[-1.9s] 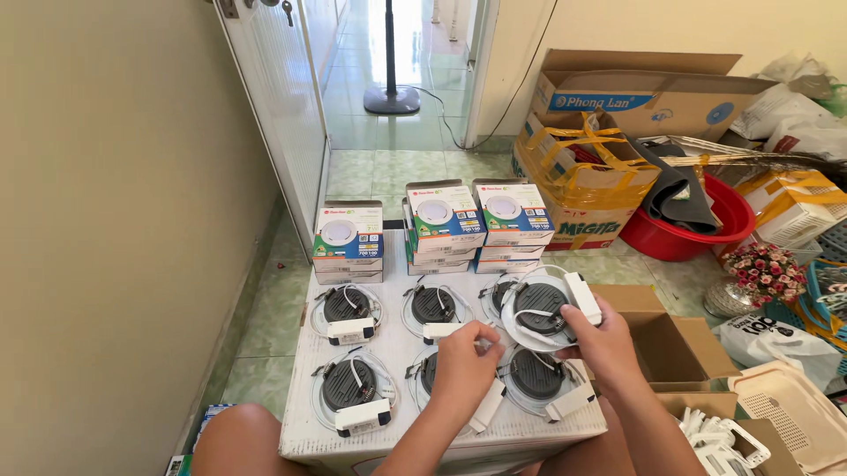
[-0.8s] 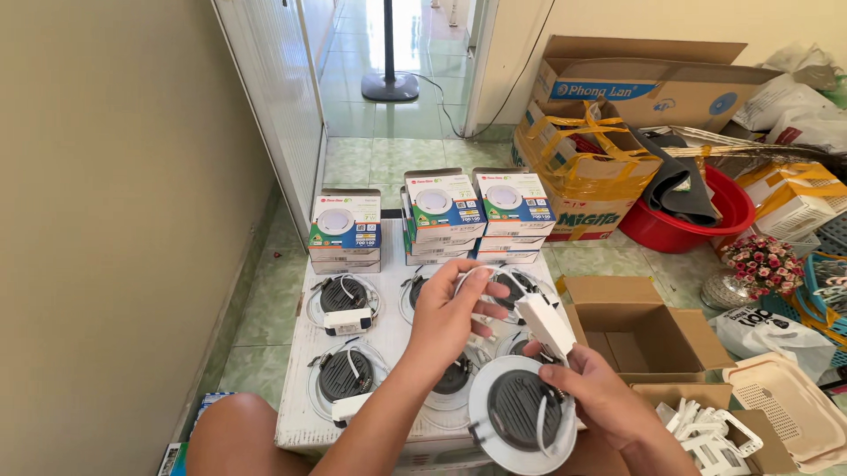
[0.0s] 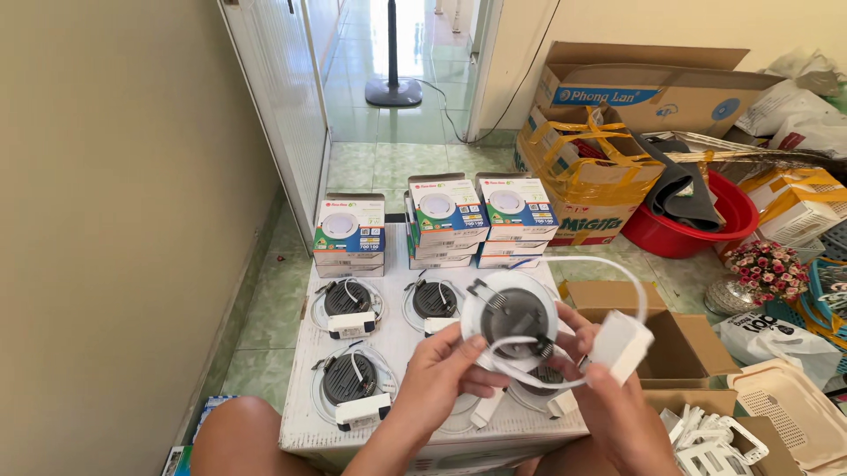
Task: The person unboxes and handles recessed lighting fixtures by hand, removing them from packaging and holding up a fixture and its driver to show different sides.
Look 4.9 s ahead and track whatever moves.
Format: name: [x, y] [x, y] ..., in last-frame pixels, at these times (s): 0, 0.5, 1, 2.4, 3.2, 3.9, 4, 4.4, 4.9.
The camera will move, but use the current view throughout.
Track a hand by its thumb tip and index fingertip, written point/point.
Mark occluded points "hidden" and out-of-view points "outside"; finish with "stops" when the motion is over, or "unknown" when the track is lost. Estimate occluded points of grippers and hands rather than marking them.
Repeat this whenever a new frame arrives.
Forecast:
round white LED downlight with wired driver: [512, 321] [504, 303] [542, 295] [514, 274] [506, 267] [499, 252] [498, 250] [506, 260] [506, 265]
left hand: [483, 339]/[495, 334] [454, 328]/[468, 306] [492, 342]/[513, 312] [442, 288]/[452, 278] [453, 282]/[446, 240] [447, 257]/[448, 268] [446, 256]/[447, 270] [452, 263]/[449, 250] [456, 268]/[448, 237]
right hand: [584, 361]/[577, 352] [521, 365]/[495, 361] [594, 329]/[567, 303] [553, 293]/[565, 284] [558, 283]/[565, 242] [563, 270]/[549, 282] [563, 270]/[547, 285] [557, 275]/[551, 269] [553, 284]/[552, 261]

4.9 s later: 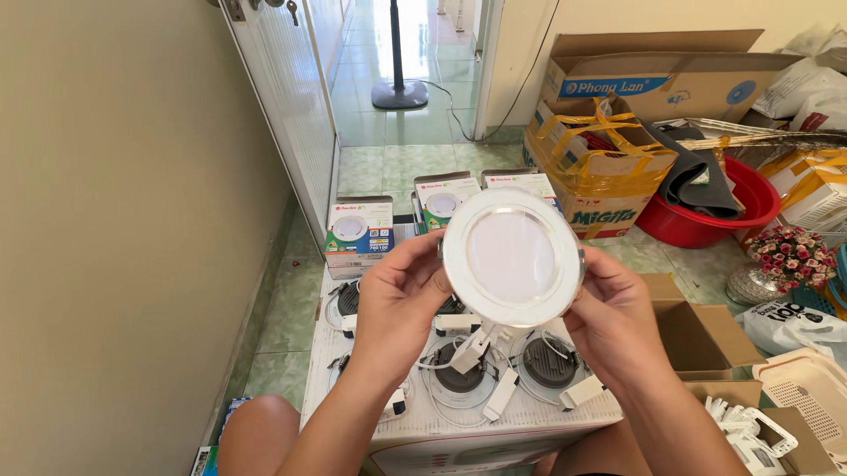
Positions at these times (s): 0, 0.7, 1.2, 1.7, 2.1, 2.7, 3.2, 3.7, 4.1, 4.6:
round white LED downlight with wired driver: [511, 258] [543, 276] [534, 261] [514, 257] [489, 260] [477, 269] [495, 248] [499, 233] [491, 245] [489, 233]
left hand: [460, 262]/[452, 232] [543, 271]/[537, 240] [501, 260]/[498, 227] [461, 268]/[454, 236] [470, 283]/[452, 240] [480, 290]/[460, 253] [447, 260]/[443, 229] [459, 259]/[452, 249] [447, 247]/[449, 252] [438, 243]/[437, 235]
right hand: [559, 274]/[557, 253] [512, 309]/[525, 299] [536, 299]/[537, 278] [553, 280]/[554, 255] [533, 281]/[540, 253] [500, 287]/[511, 254] [514, 273]/[533, 210] [523, 252]/[525, 249] [522, 252]/[523, 242] [522, 260]/[523, 234]

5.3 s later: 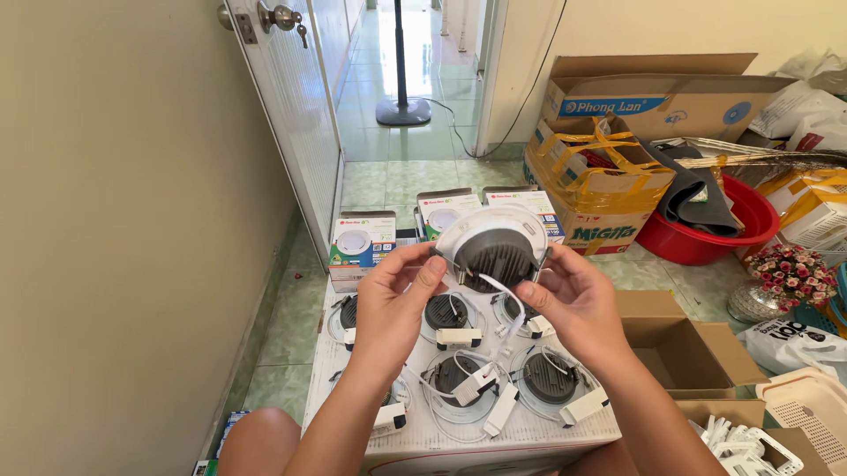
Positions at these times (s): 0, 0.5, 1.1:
round white LED downlight with wired driver: [494, 250] [496, 265] [484, 271]
left hand: [438, 260]/[438, 248] [460, 279]/[447, 248] [442, 261]/[439, 256]
right hand: [517, 287]/[524, 248] [540, 267]/[540, 245] [528, 266]/[516, 266]

